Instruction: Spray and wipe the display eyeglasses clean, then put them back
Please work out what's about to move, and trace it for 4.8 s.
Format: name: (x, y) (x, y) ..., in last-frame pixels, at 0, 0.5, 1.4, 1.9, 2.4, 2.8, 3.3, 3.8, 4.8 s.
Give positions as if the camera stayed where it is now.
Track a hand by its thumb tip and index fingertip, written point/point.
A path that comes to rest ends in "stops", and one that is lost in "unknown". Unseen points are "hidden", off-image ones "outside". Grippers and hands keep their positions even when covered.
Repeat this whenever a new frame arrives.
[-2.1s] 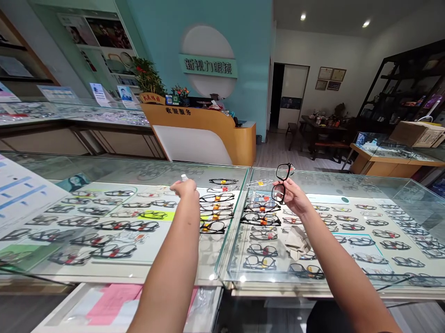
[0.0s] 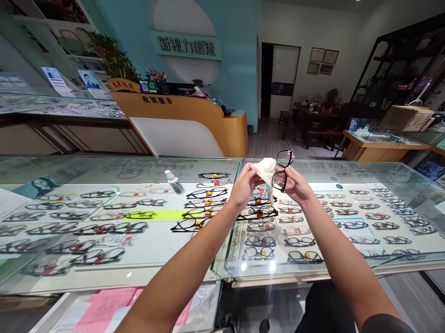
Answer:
black-framed eyeglasses: (282, 170) (278, 172) (276, 173) (277, 173) (276, 173) (276, 173) (277, 173) (278, 172) (270, 184)
beige cleaning cloth: (265, 170) (277, 182) (277, 188) (276, 187) (273, 183) (275, 187) (274, 186) (272, 181) (263, 177)
left hand: (260, 167)/(256, 171) (276, 180)/(265, 175) (279, 180)/(278, 188) (284, 188)/(281, 183) (273, 175)/(278, 182) (285, 192)/(280, 184) (278, 181)/(279, 183) (268, 171)/(273, 182) (273, 179)/(268, 174)
right hand: (282, 168)/(283, 169) (275, 173)/(280, 174) (276, 172)/(275, 174) (276, 171)/(276, 172) (273, 174)/(274, 172) (277, 170)/(276, 174) (276, 172)/(277, 174) (277, 171)/(278, 170) (270, 183)/(266, 184)

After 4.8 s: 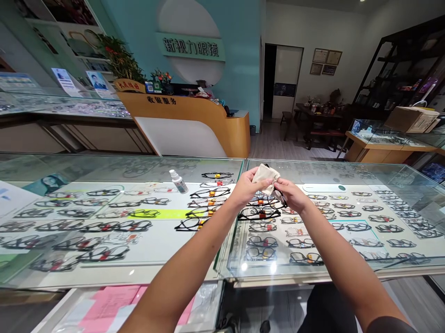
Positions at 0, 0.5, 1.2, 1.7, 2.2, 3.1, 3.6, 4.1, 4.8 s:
black-framed eyeglasses: (273, 185) (274, 185) (272, 187) (272, 188) (288, 173) (294, 170) (285, 192) (285, 184) (273, 130)
beige cleaning cloth: (266, 178) (268, 177) (265, 174) (265, 176) (263, 170) (300, 234) stops
left hand: (276, 180)/(271, 174) (273, 180)/(272, 174) (269, 170)/(269, 175) (275, 174)/(269, 176) (254, 158)/(257, 164) (271, 178)/(267, 184) (283, 195)/(277, 168) (279, 189)/(271, 164) (266, 142)/(233, 110)
right hand: (273, 183)/(269, 185) (274, 183)/(270, 184) (273, 182)/(272, 188) (272, 188)/(265, 188) (288, 167)/(287, 170) (296, 165)/(294, 171) (285, 187)/(282, 193) (289, 176)/(286, 186) (290, 154)/(301, 123)

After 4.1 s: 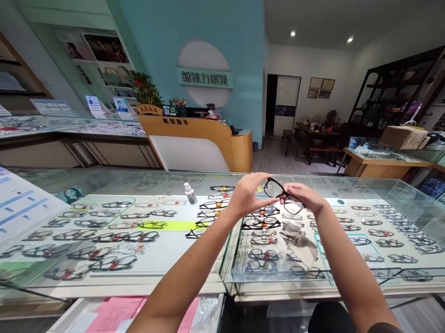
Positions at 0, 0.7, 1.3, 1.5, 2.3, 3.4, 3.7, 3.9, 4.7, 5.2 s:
black-framed eyeglasses: (284, 195) (273, 152) (274, 151) (276, 151) (275, 149) stops
left hand: (279, 199)/(272, 178) (268, 160)/(244, 137) (270, 160)/(247, 138) (268, 160)/(249, 139) (268, 159)/(249, 136) (267, 158)/(249, 138) (267, 158)/(249, 137) (266, 158)/(248, 137) (266, 157)/(246, 131) (269, 163)/(242, 125)
right hand: (287, 187)/(285, 197) (286, 170)/(294, 146) (286, 164)/(297, 141) (289, 163)/(299, 139) (289, 163)/(299, 140) (290, 164)/(298, 139) (289, 163)/(298, 140) (290, 163)/(298, 140) (285, 163)/(299, 136) (312, 146)/(309, 139)

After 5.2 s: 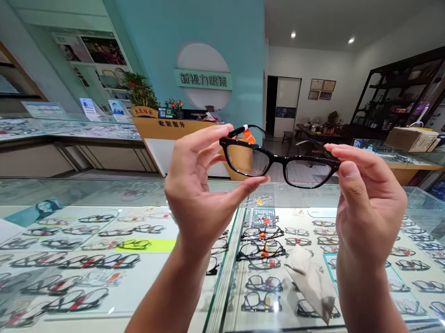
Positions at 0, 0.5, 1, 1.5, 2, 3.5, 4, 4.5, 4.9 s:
black-framed eyeglasses: (278, 164) (279, 165) (280, 165) (279, 165) (275, 165) (282, 200) (278, 204) (288, 191) (291, 170)
left hand: (272, 185)/(229, 131) (272, 186)/(226, 131) (278, 184)/(233, 135) (281, 190)/(235, 129) (277, 197)/(230, 132) unknown
right hand: (340, 163)/(335, 152) (342, 163)/(325, 154) (344, 165)/(322, 154) (342, 168)/(320, 155) (340, 167)/(317, 157) (272, 206)/(267, 176) (268, 210)/(263, 182) (276, 199)/(271, 167) (285, 172)/(280, 156)

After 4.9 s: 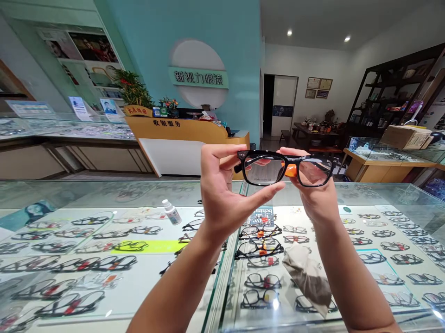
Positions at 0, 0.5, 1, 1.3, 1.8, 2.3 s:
black-framed eyeglasses: (287, 168) (283, 164) (284, 163) (287, 163) (300, 169) (297, 170)
left hand: (290, 192)/(242, 150) (284, 190)/(237, 152) (285, 184)/(238, 148) (268, 162)/(258, 160) (266, 167)/(259, 194) (264, 168)/(267, 196)
right hand: (282, 170)/(277, 154) (284, 166)/(276, 160) (287, 167)/(279, 160) (283, 173)/(279, 157) (279, 188)/(276, 166) (277, 193)/(276, 170)

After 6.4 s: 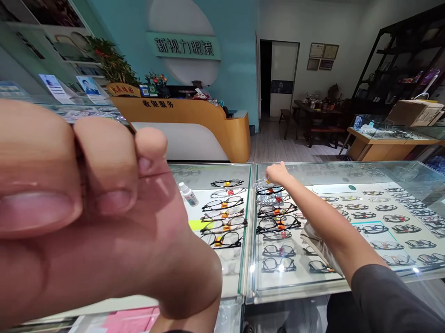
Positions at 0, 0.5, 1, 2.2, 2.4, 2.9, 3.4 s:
small white spray bottle: (188, 194) hidden hidden (217, 168) (267, 176) (268, 185) (269, 186)
clear-framed eyeglasses: (268, 180) (279, 164) (304, 175) (303, 172) (300, 174) (286, 186) (287, 187)
right hand: (270, 178)/(267, 178) (282, 165)/(280, 166) (300, 176)/(301, 174) (305, 169)/(301, 173) (301, 171)/(298, 175) (290, 182)/(287, 187) (290, 185)/(289, 186)

